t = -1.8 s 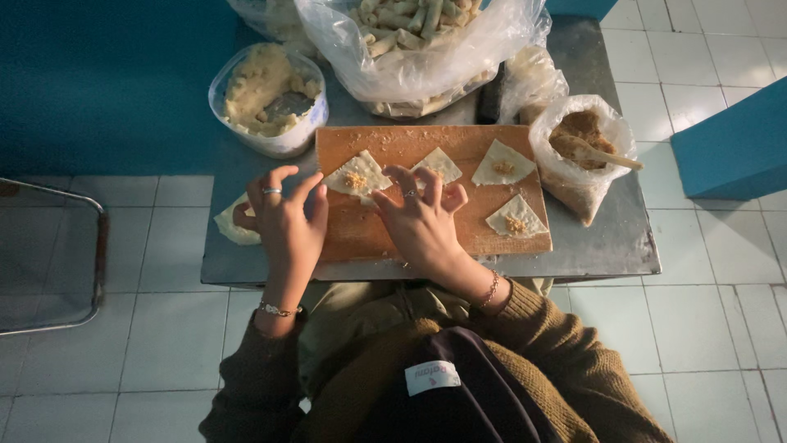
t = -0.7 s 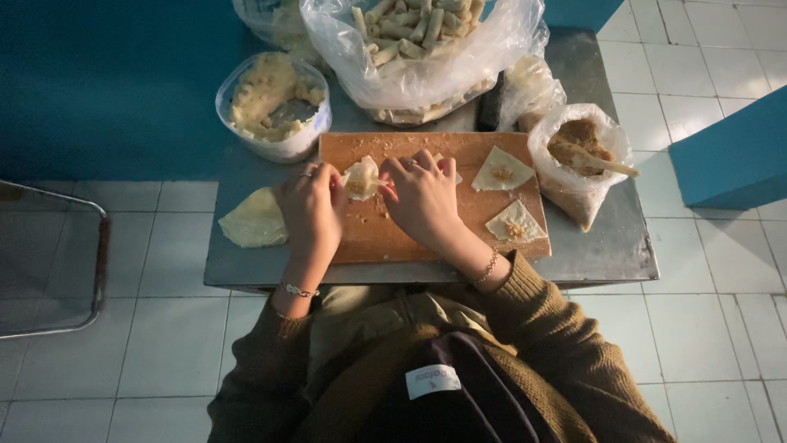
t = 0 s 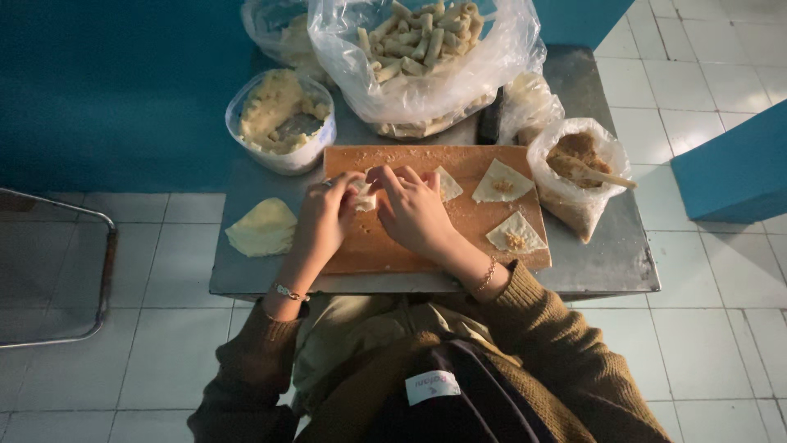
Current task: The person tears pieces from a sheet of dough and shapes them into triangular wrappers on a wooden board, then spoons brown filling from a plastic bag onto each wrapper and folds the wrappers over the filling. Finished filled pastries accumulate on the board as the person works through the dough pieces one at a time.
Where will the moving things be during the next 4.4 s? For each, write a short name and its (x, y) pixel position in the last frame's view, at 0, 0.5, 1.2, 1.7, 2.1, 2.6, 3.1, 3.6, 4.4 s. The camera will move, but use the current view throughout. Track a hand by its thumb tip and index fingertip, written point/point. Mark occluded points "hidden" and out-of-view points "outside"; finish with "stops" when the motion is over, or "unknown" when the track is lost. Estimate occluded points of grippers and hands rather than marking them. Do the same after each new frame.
triangular dough wrapper with filling: (363, 194) (363, 190) (362, 180) (358, 188) (358, 188) (357, 181) (361, 182) (368, 172) (346, 152)
left hand: (353, 194)/(362, 177) (352, 209)/(360, 195) (360, 194)/(358, 185) (368, 185)/(354, 176) (354, 196)/(358, 180) (354, 188)/(349, 177) (359, 185)/(356, 180) (363, 172)/(367, 167) (325, 185)/(328, 167)
right hand: (380, 203)/(372, 177) (379, 208)/(377, 175) (366, 197)/(365, 191) (368, 194)/(364, 182) (365, 195)/(358, 176) (362, 190)/(359, 181) (364, 190)/(361, 180) (370, 186)/(360, 174) (359, 162)/(358, 139)

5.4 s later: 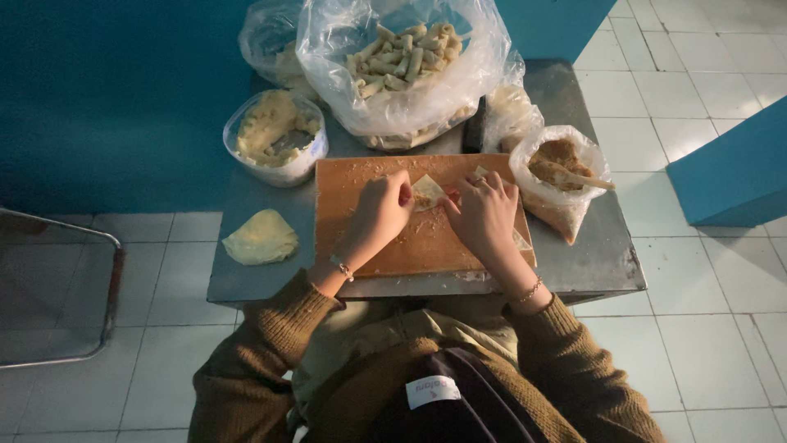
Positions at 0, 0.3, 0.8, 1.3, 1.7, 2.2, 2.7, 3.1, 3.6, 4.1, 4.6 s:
left hand: (413, 194)/(408, 192) (425, 191)/(424, 185) (420, 199)/(431, 185) (427, 201)/(433, 188) (429, 195)/(440, 168) (428, 201)/(426, 194) (427, 196)/(429, 190) (429, 196)/(420, 188) (433, 201)/(427, 194) (428, 190)/(429, 182) (420, 200)/(430, 184)
right hand: (441, 202)/(455, 196) (442, 200)/(449, 199) (445, 193)/(448, 173) (440, 204)/(440, 174) (430, 211)/(436, 176) (434, 205)/(435, 182) (432, 204)/(435, 200) (433, 199)/(433, 196) (433, 199)/(433, 194) (426, 209)/(426, 181) (431, 200)/(429, 196)

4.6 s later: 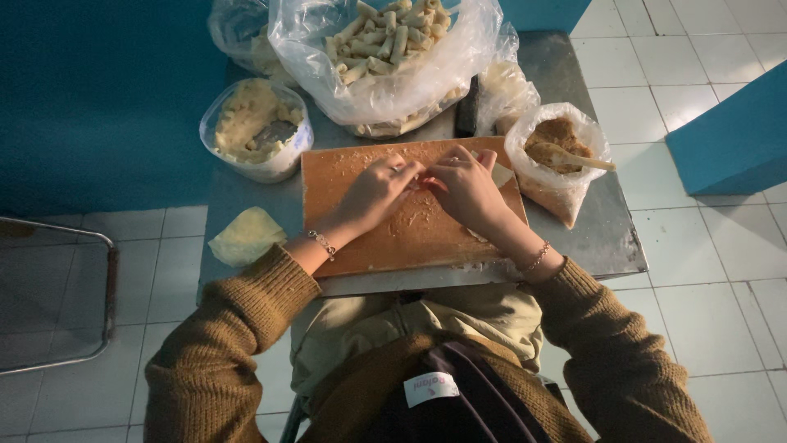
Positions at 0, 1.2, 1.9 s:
left hand: (413, 186)/(423, 169) (422, 175)/(418, 160) (415, 159)/(418, 146)

